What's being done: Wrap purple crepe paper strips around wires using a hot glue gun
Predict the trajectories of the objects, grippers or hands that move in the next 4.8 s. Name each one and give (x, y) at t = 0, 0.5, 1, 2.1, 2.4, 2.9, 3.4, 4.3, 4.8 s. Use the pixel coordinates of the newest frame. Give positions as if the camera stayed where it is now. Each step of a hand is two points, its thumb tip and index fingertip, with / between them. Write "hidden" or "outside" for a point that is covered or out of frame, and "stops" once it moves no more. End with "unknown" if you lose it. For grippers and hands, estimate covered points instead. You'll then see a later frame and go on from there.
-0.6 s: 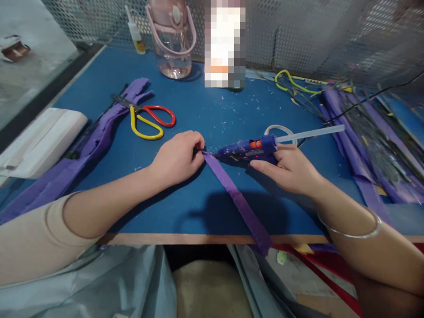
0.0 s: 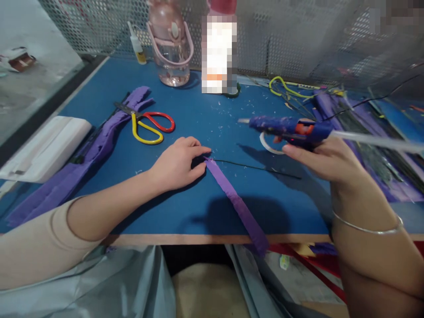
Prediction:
blue hot glue gun: (295, 131) (280, 141) stops
purple crepe paper strip: (238, 205) (238, 206) (244, 203) (244, 210) (240, 212) (238, 214) (237, 216) (237, 216) (235, 208)
thin dark green wire: (255, 168) (249, 165) (226, 154) (248, 172) (239, 168) (242, 171) (312, 184) hidden hidden
left hand: (206, 163)/(210, 152) (207, 163)/(209, 162) (218, 149)/(218, 151) (218, 159)/(220, 146) (228, 172)/(226, 160) (223, 173)/(226, 171) (223, 169)/(221, 169) (226, 180)/(222, 177) (216, 163)/(223, 156)
right hand: (281, 147)/(274, 138) (283, 147)/(277, 119) (236, 157)/(223, 155) (235, 167)/(237, 162) (232, 167)/(231, 157) (230, 174)/(230, 171) (234, 176)/(230, 178) (235, 178)/(231, 183) (228, 168)/(227, 168)

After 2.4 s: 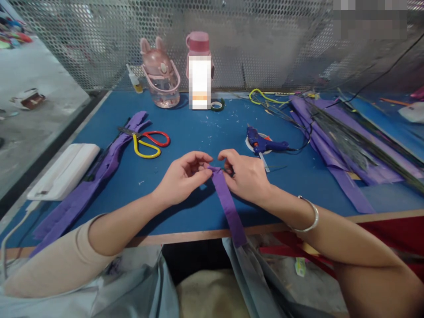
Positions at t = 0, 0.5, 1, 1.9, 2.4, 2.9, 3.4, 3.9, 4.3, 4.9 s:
blue hot glue gun: (262, 143) (262, 143) (262, 143) (262, 143) (262, 143) (262, 143) (262, 143) (257, 141) (262, 141) (259, 135)
purple crepe paper strip: (229, 206) (226, 206) (225, 208) (226, 209) (225, 204) (220, 210) (214, 209) stops
thin dark green wire: (224, 169) (225, 170) (280, 173) hidden hidden (270, 177) (279, 186) (247, 178) stops
left hand: (214, 172)/(212, 163) (210, 173)/(213, 172) (209, 170)/(209, 171) (214, 179)/(211, 178) (204, 166)/(211, 160) (206, 174)/(208, 175) (198, 157)/(203, 150) (202, 165)/(203, 166) stops
right hand: (219, 169)/(218, 161) (215, 174)/(216, 171) (218, 175)/(216, 177) (221, 177)/(220, 183) (216, 169)/(216, 171) (214, 173)/(214, 175) (218, 168)/(217, 171) (261, 148)/(253, 136) (267, 150)/(267, 127) (258, 147)/(255, 146)

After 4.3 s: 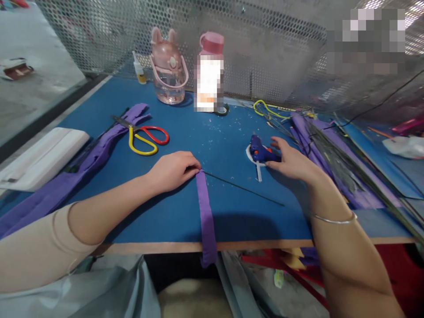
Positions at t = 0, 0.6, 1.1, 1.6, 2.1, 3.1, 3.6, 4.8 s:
blue hot glue gun: (262, 152) (262, 147) (235, 163) (230, 166) (230, 168) (260, 151) (272, 158) (272, 158)
purple crepe paper strip: (206, 216) (207, 217) (207, 216) (207, 216) (207, 217) (209, 216) (216, 218) (217, 221)
thin dark green wire: (243, 189) (243, 188) (240, 187) (243, 190) (244, 191) (238, 175) (225, 171) (220, 177)
left hand: (198, 169)/(199, 171) (198, 169)/(199, 171) (198, 169)/(198, 170) (198, 169)/(199, 170) (198, 170)/(198, 171) (198, 170)/(198, 170) (207, 168)/(201, 164) (212, 176)/(210, 165)
right hand: (265, 162)/(268, 139) (260, 160)/(256, 158) (243, 168)/(243, 176) (236, 171)/(246, 180) (236, 175)/(249, 184) (265, 159)/(259, 146) (242, 176)/(224, 150) (215, 175)/(213, 177)

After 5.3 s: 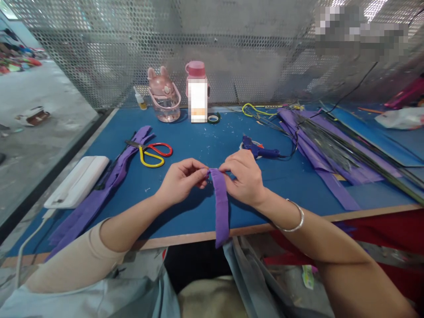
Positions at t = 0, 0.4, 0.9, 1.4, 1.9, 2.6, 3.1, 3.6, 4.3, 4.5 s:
purple crepe paper strip: (222, 207) (222, 211) (222, 218) (227, 216) (225, 215) (228, 217) (224, 216) (221, 213) stops
thin dark green wire: (220, 173) (221, 173) (219, 173) (217, 173) (217, 174) (216, 175) (214, 171) (213, 168) (235, 171) (236, 172)
left hand: (210, 170)/(207, 172) (207, 167)/(206, 172) (208, 175)/(203, 162) (209, 167)/(206, 185) (207, 179)/(211, 178) (208, 172)/(211, 169) (210, 175)/(205, 186) (202, 171)/(202, 174) (197, 162)/(200, 162) (195, 166)/(198, 162)
right hand: (218, 170)/(221, 175) (217, 173)/(220, 179) (217, 173)/(220, 180) (216, 181)/(220, 188) (218, 174)/(216, 177) (215, 175)/(213, 178) (215, 177)/(211, 182) (219, 168)/(217, 168) (262, 155)/(256, 144) (264, 158)/(254, 146)

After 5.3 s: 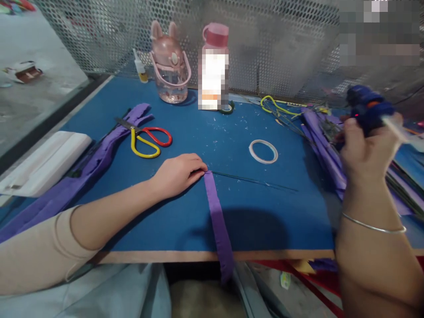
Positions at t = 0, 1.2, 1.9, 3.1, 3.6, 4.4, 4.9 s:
blue hot glue gun: hidden (243, 167) (246, 175) (275, 152) stops
purple crepe paper strip: (219, 223) (219, 221) (220, 222) (221, 229) (231, 239) (226, 242) (226, 232)
thin dark green wire: (252, 181) (248, 186) (219, 173) (249, 178) (219, 175) (223, 178) (226, 181)
left hand: (203, 172)/(206, 173) (205, 171)/(207, 172) (205, 172)/(206, 172) (206, 172)/(205, 171) (210, 179)/(203, 178) (216, 188)/(210, 186) (219, 184)/(212, 180)

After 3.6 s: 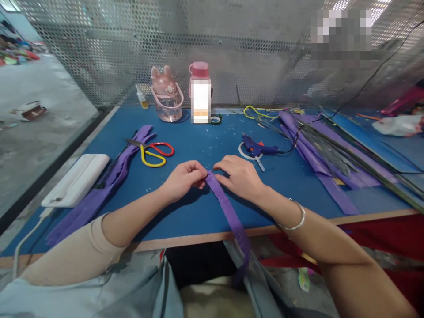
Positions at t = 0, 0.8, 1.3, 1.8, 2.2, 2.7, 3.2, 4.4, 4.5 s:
purple crepe paper strip: (232, 220) (226, 218) (226, 210) (223, 211) (224, 210) (223, 210) (224, 209) (220, 213) (219, 211)
left hand: (209, 174)/(203, 175) (214, 179)/(210, 180) (215, 175)/(211, 174) (208, 185)/(212, 183) (216, 177)/(213, 189) (210, 183)/(215, 181) (209, 184)/(215, 180) (209, 178)/(212, 180) (208, 175)/(211, 174)
right hand: (213, 175)/(214, 171) (221, 175)/(221, 179) (222, 179)/(221, 182) (221, 179)/(219, 183) (220, 183)/(221, 186) (221, 179)/(220, 179) (220, 178)/(217, 178) (215, 178)/(213, 181) (216, 176)/(212, 178)

